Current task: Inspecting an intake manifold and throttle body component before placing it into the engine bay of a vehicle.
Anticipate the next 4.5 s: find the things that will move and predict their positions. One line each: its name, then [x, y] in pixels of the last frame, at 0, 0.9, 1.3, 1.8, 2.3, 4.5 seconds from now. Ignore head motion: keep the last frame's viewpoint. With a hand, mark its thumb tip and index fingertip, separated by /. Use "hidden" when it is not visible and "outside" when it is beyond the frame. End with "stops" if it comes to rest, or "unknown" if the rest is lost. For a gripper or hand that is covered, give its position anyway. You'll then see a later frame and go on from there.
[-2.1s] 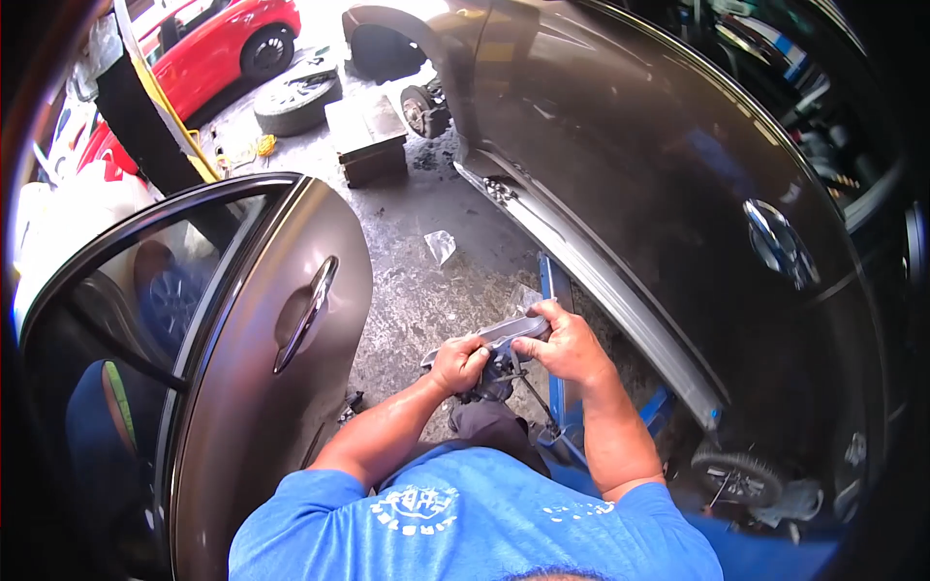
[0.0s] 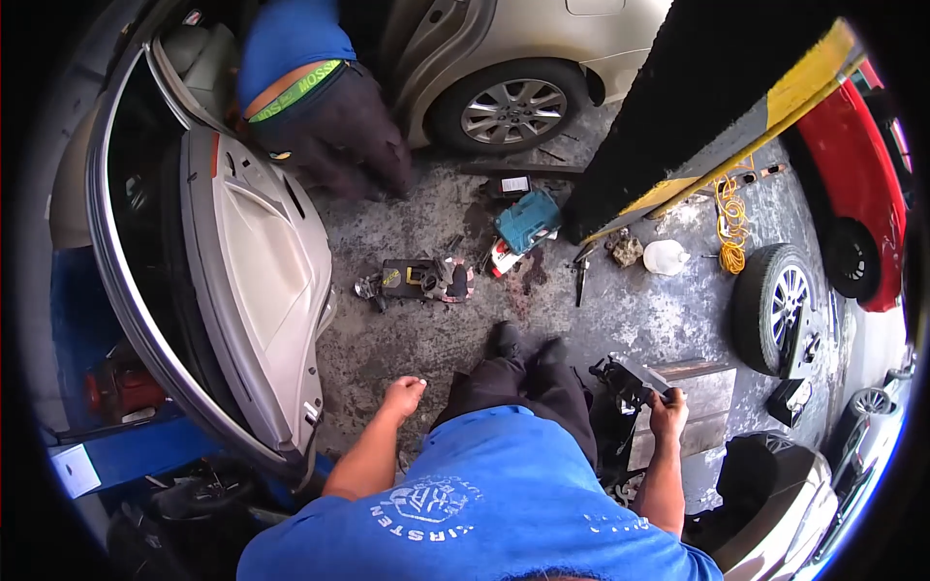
aluminium intake manifold: [631, 383] [627, 296] [594, 278] [550, 265] [540, 246] [785, 342]
left hand: [423, 379]/[420, 381] [415, 271]/[415, 276] [410, 181]/[404, 186] [378, 159]/[371, 164] [375, 169]/[368, 173] [778, 226]/[779, 225]
right hand: [652, 394]/[663, 394] [642, 306]/[655, 307] [613, 294]/[622, 299] [566, 286]/[574, 290] [556, 268]/[568, 274] [784, 356]/[782, 367]

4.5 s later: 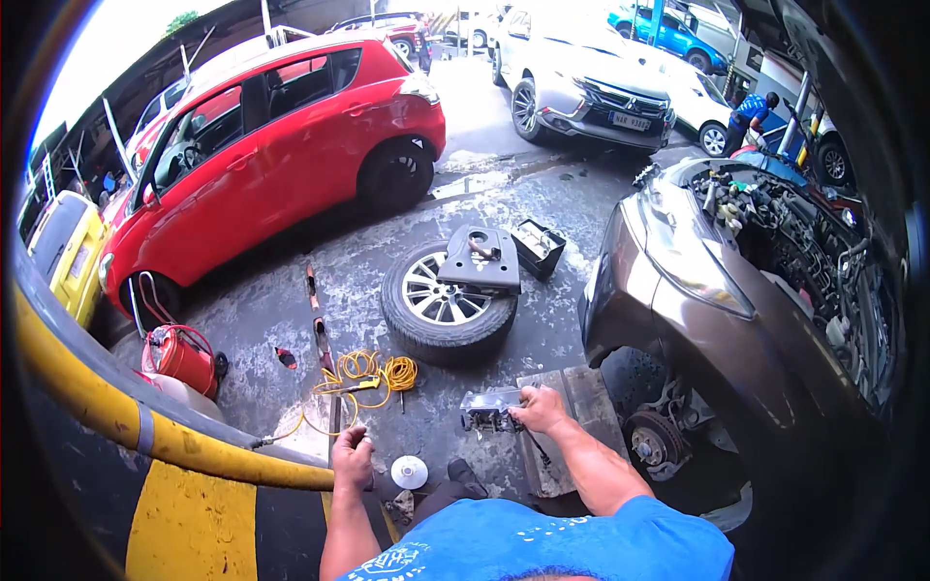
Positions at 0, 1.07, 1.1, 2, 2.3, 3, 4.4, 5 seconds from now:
aluminium intake manifold: [494, 407] [452, 217] [449, 214] [406, 161] [426, 159] [486, 119] [608, 116] [651, 127]
left hand: [368, 439]/[365, 430] [322, 301]/[321, 304] [321, 297]/[319, 300] [287, 203]/[286, 208] [334, 173]/[333, 177] [455, 129]/[457, 129] [598, 125]/[608, 123] [640, 132]/[643, 131]
right hand: [510, 409]/[522, 401] [464, 216]/[477, 214] [460, 212]/[473, 211] [414, 161]/[422, 162] [432, 157]/[441, 160] [485, 121]/[490, 122] [611, 107]/[616, 108] [656, 121]/[658, 122]

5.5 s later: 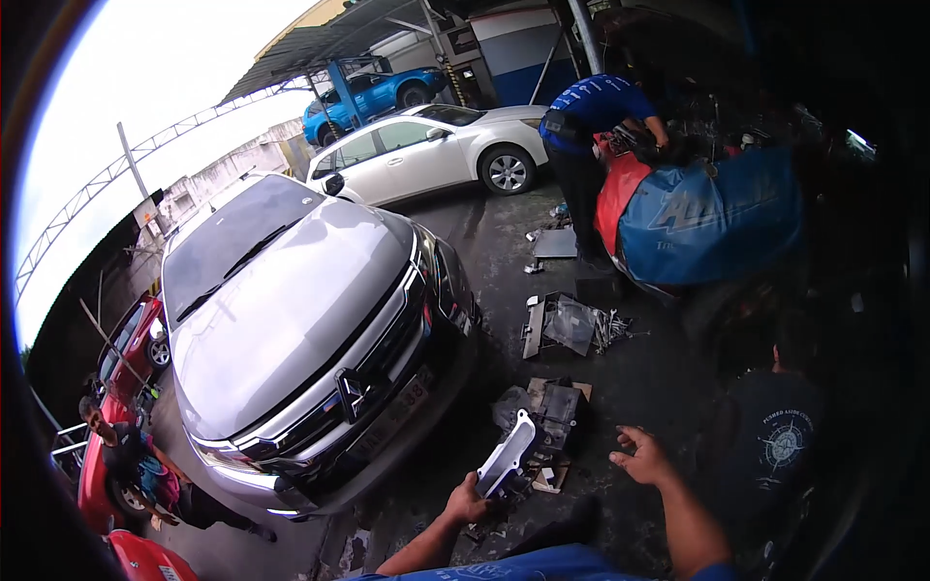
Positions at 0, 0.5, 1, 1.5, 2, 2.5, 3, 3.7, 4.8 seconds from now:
aluminium intake manifold: [509, 458] [527, 400] [573, 393] [595, 388] [582, 373] [569, 329] [560, 326] [546, 347] [578, 330]
left hand: [495, 501]/[477, 477] [528, 427]/[517, 411] [579, 411]/[560, 401] [608, 401]/[573, 396] [583, 388]/[560, 381] [574, 345]/[550, 342] [573, 336]/[542, 339] [563, 357]/[539, 361] [597, 330]/[576, 341]
right hand: [610, 458]/[618, 429] [674, 460]/[685, 454] [702, 452]/[709, 455] [723, 427]/[728, 432] [706, 380]/[714, 383] [659, 295]/[662, 295] [615, 256]/[614, 259] [602, 253]/[600, 257] [626, 267]/[625, 274]

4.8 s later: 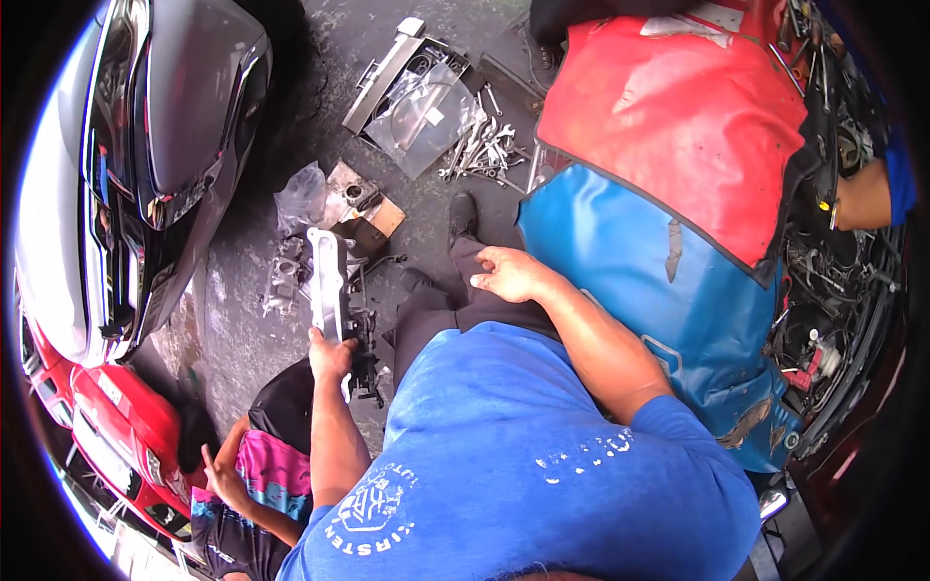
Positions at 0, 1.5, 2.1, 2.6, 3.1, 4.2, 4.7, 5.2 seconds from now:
aluminium intake manifold: [337, 298] [314, 352] [308, 297] [309, 263] [308, 251] [309, 231] [314, 256] [310, 269]
clear plastic bag with gasket: [423, 121] [423, 121] [423, 121] [423, 121] [413, 124] [431, 95] [425, 91] [419, 109]
left hand: [351, 340]/[319, 331] [343, 388]/[328, 380] [319, 317]/[308, 308] [298, 277]/[302, 274] [311, 260]/[308, 254] [318, 237]/[311, 234] [312, 273]/[312, 260] [304, 283]/[299, 267]
right hand: [476, 280]/[482, 256] [432, 394]/[426, 393] [461, 209]/[466, 209] [476, 200]/[482, 189] [437, 137]/[445, 140] [414, 112]/[418, 114] [461, 103]/[462, 104] [470, 150]/[471, 135]

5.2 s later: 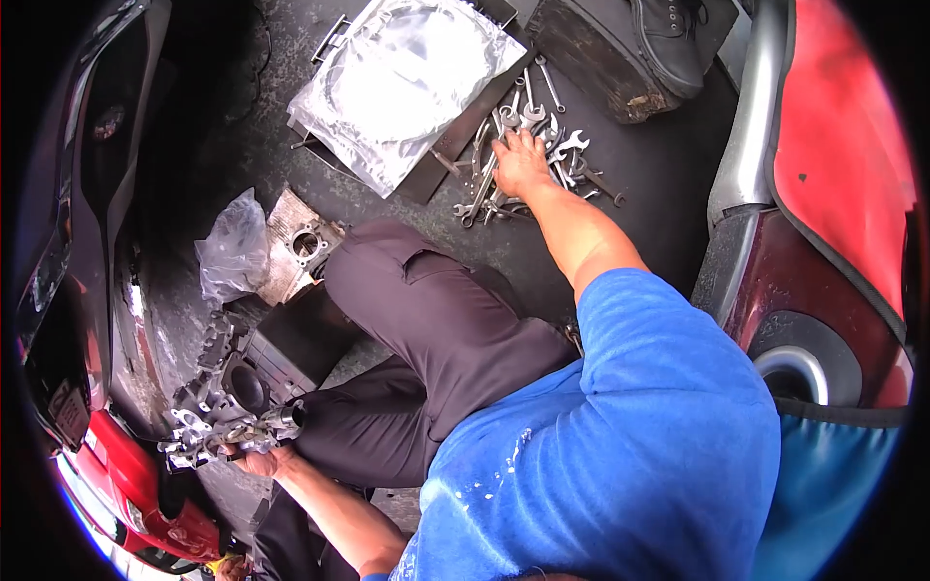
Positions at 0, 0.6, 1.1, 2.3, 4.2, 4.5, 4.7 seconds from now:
right hand: [495, 170]/[495, 142] [525, 189]/[539, 170] [522, 198]/[540, 180] [498, 159]/[518, 140] [536, 183]/[543, 155] [552, 180]/[544, 156] [554, 173]/[541, 152]

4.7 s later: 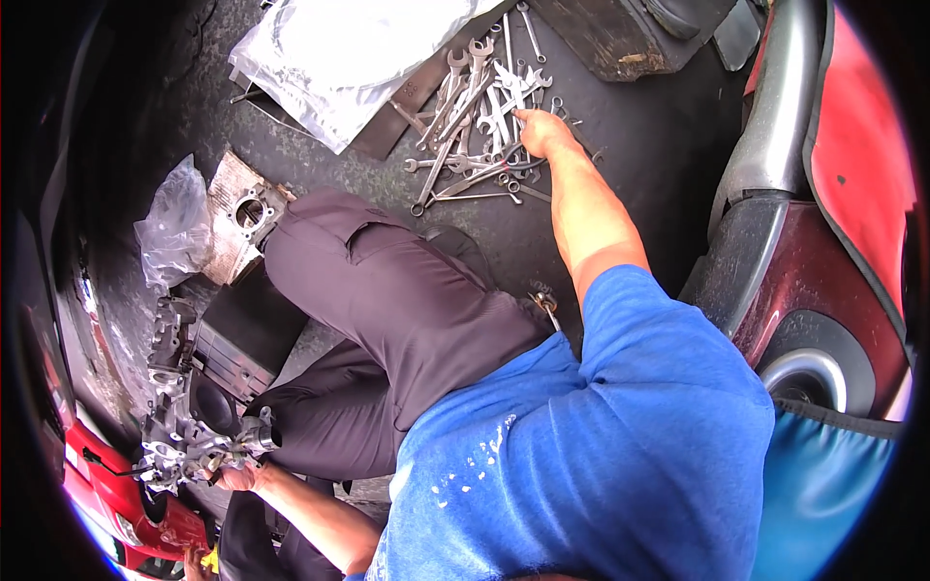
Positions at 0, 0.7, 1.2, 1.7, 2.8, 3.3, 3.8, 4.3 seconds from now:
steel wrench: hidden hidden hidden hidden hidden hidden [499, 75] [492, 102]
right hand: [529, 133]/[515, 110] [540, 165]/[539, 170] [538, 186]/[537, 188] [536, 159]/[548, 158] [560, 144]/[561, 148] [544, 132]/[561, 133] [469, 119]/[464, 96] [493, 123]/[494, 115]

